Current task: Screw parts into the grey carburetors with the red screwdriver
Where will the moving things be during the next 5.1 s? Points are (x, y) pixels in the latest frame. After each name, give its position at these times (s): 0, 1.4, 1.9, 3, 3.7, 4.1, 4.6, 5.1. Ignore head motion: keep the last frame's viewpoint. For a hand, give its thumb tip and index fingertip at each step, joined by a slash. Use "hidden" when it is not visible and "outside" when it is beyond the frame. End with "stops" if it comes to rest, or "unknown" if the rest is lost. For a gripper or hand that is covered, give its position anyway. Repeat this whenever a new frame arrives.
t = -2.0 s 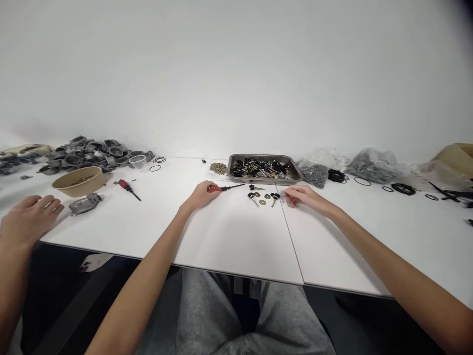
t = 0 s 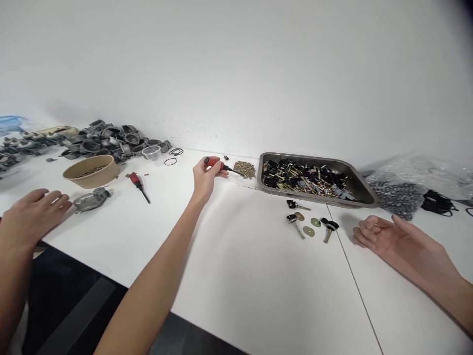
red-handled screwdriver: (223, 167) (231, 170) (233, 173) (235, 175) (226, 169) (224, 169) (219, 166) (221, 167)
left hand: (223, 158)/(219, 160) (228, 162)/(224, 162) (233, 164)/(228, 165) (233, 170)/(232, 168) (225, 165)/(223, 164) (223, 164)/(221, 163) (217, 163)/(215, 161) (219, 163)/(216, 162)

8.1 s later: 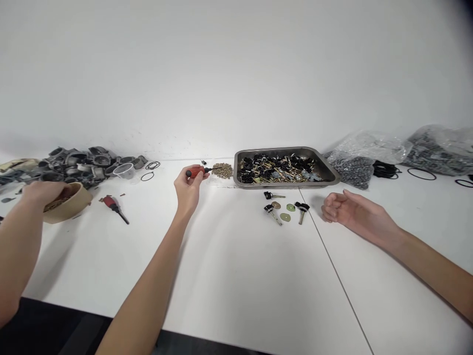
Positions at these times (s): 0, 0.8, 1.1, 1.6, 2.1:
right hand: (341, 190)/(333, 205) (341, 191)/(332, 206) (340, 191)/(333, 206) (340, 190)/(332, 206) (324, 177)/(322, 181)

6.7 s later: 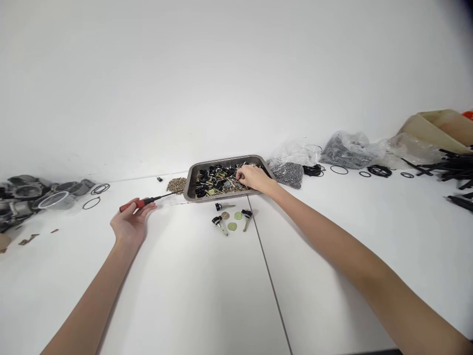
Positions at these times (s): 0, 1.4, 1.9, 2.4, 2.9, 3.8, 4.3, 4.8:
right hand: (243, 180)/(238, 181) (243, 178)/(243, 180) (248, 173)/(245, 174) (245, 176)/(246, 176) (242, 171)/(241, 171) (251, 172)/(249, 172) (244, 167)/(244, 169) (246, 184)/(245, 184)

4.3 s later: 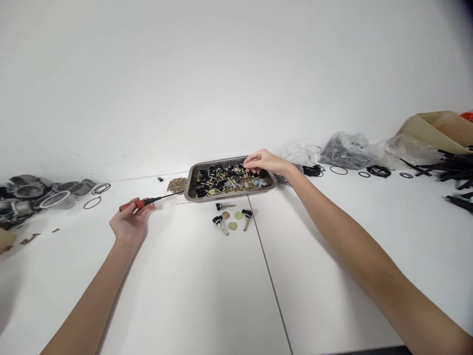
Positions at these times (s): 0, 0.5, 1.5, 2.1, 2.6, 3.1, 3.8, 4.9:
right hand: (244, 167)/(244, 169) (247, 184)/(245, 184) (241, 177)/(240, 175) (239, 166)/(240, 165) (250, 156)/(250, 152) (336, 134)/(338, 133) (320, 141)/(322, 137) (231, 218)/(232, 222)

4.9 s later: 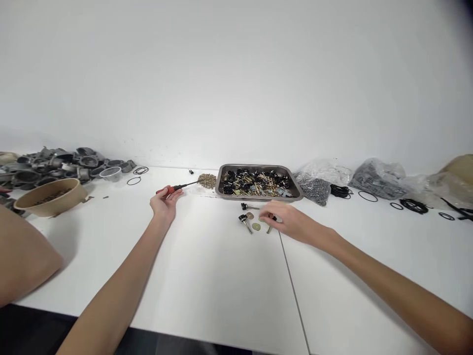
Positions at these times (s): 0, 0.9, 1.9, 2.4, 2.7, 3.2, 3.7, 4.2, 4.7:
red-handled screwdriver: (176, 187) (177, 187) (176, 187) (178, 186) (179, 185) (184, 185) (189, 184) (183, 180) (207, 218)
left hand: (169, 190)/(168, 188) (172, 188)/(170, 188) (169, 184)/(167, 190) (174, 189)/(171, 188) (172, 187)/(170, 189) (180, 187)/(177, 185) (187, 185)/(184, 182) (180, 178)/(178, 177) (209, 227)/(208, 217)
right hand: (262, 217)/(261, 221) (271, 232)/(268, 237) (271, 233)/(267, 239) (271, 232)/(266, 240) (271, 233)/(286, 246) (289, 239)/(284, 240) (291, 249)/(293, 251) (289, 246)/(291, 248) (292, 244)/(294, 246)

